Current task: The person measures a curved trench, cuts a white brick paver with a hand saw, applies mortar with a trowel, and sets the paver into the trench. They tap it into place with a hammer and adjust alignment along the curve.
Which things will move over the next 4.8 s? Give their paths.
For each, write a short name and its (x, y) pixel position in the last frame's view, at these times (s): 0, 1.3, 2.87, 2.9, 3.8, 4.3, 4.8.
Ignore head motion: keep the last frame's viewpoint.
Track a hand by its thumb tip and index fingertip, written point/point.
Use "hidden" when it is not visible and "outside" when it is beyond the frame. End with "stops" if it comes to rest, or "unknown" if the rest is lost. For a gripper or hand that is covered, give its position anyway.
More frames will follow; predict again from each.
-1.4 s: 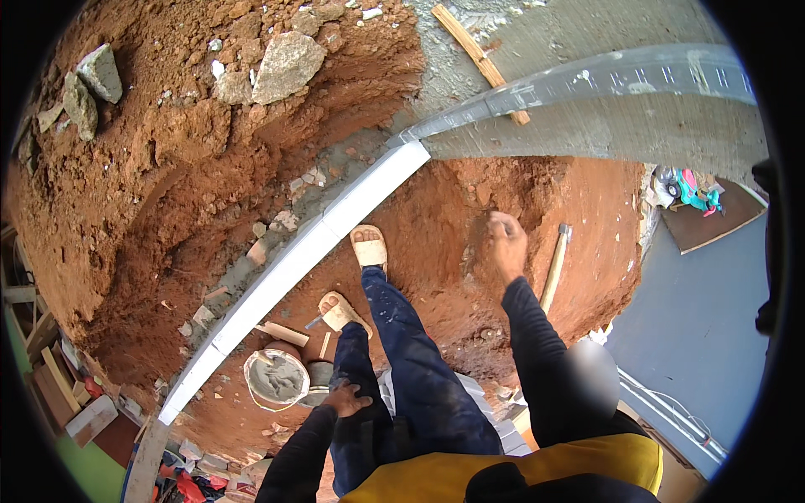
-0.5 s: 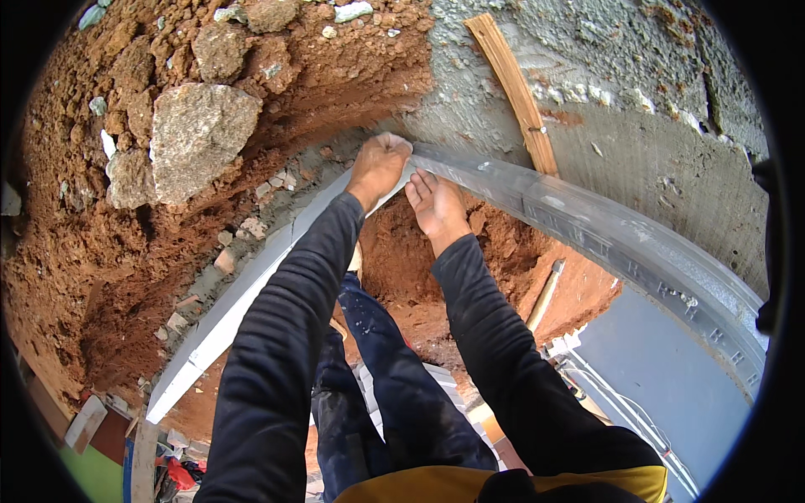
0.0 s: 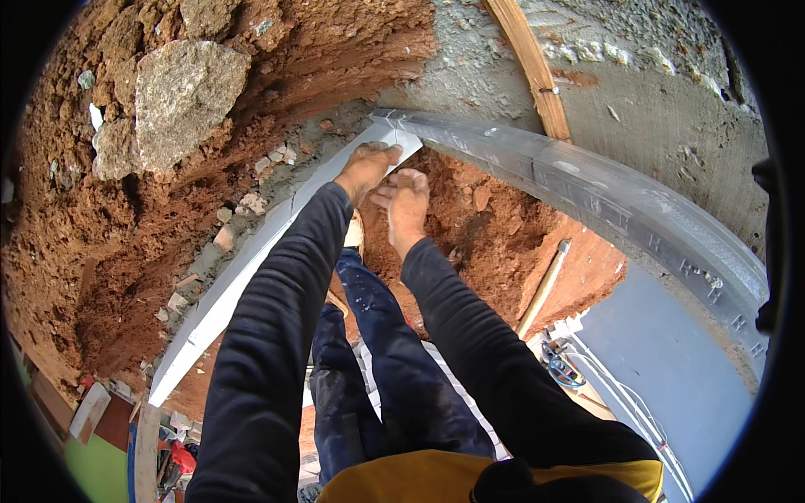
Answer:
thin white guide string: (394, 141) (405, 136) (425, 151) (425, 147) (431, 152) (447, 159) (480, 138)
left hand: (390, 142)/(392, 145) (388, 119)/(394, 119) (452, 157)/(463, 164) (443, 156)/(455, 163) (430, 180)/(423, 191) (458, 179)/(448, 179) (476, 113)/(468, 120)
right hand: (401, 172)/(396, 171) (423, 152)/(427, 156) (488, 190)/(480, 189) (488, 193)/(479, 192) (509, 201)/(460, 227) (497, 160)/(474, 157) (501, 162)/(484, 164)

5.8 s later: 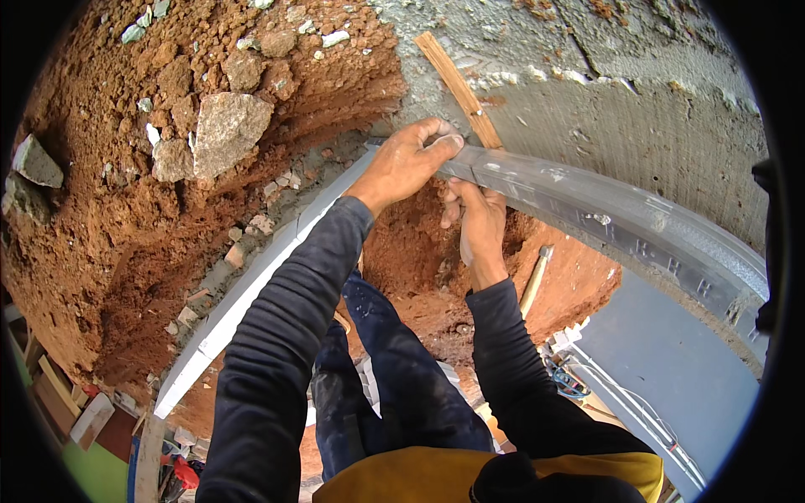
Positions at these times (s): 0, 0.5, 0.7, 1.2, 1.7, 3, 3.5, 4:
thin white guide string: (454, 161) (445, 166) (446, 161) (448, 157) (449, 156) (390, 156) (432, 147) (446, 116)
left hand: (453, 145)/(450, 147) (450, 146)/(447, 140) (447, 145)/(447, 140) (447, 141)/(447, 128) (441, 141)/(446, 126) (364, 145)/(375, 136) (446, 123)/(435, 106) (466, 97)/(452, 87)
right hand: (454, 184)/(443, 191) (442, 184)/(437, 196) (454, 177)/(445, 188) (449, 179)/(447, 188) (471, 184)/(460, 178) (354, 172)/(351, 156) (388, 233)/(417, 171) (384, 300)/(381, 283)

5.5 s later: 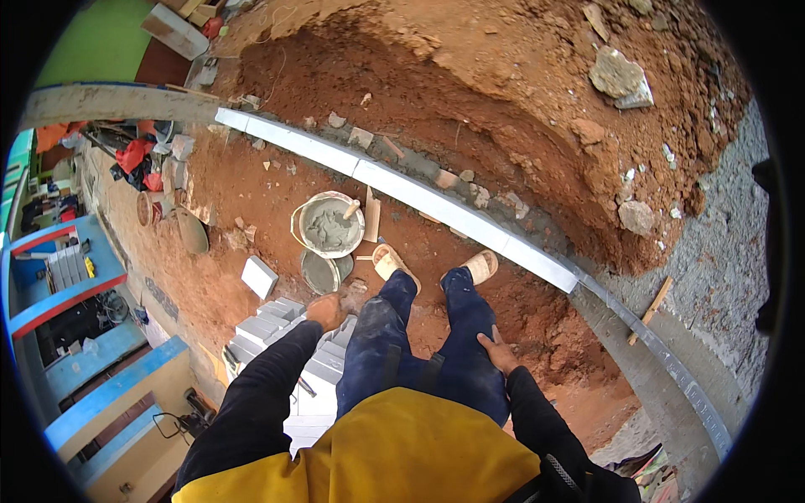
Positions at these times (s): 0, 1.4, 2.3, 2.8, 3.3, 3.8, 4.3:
left hand: (351, 309)/(346, 297) (182, 272)/(188, 271) (125, 191)/(123, 197) (131, 154)/(132, 155) (201, 112)/(209, 115) (205, 123)/(209, 132) (214, 127)/(218, 130)
right hand: (477, 333)/(494, 326) (287, 163)/(297, 162) (226, 179)/(235, 187) (190, 190)/(200, 195) (216, 129)/(218, 132) (211, 132)/(212, 134) (212, 129)/(216, 128)

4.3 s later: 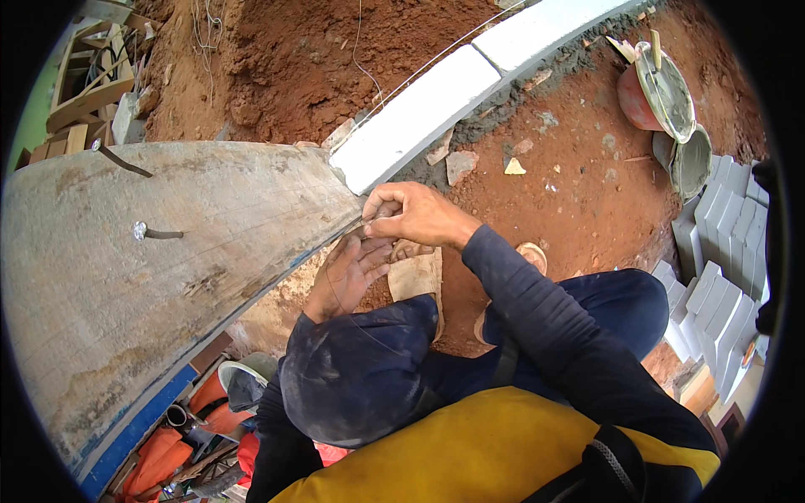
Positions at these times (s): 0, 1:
right hand: (372, 232)/(373, 223) (369, 271)/(363, 250)

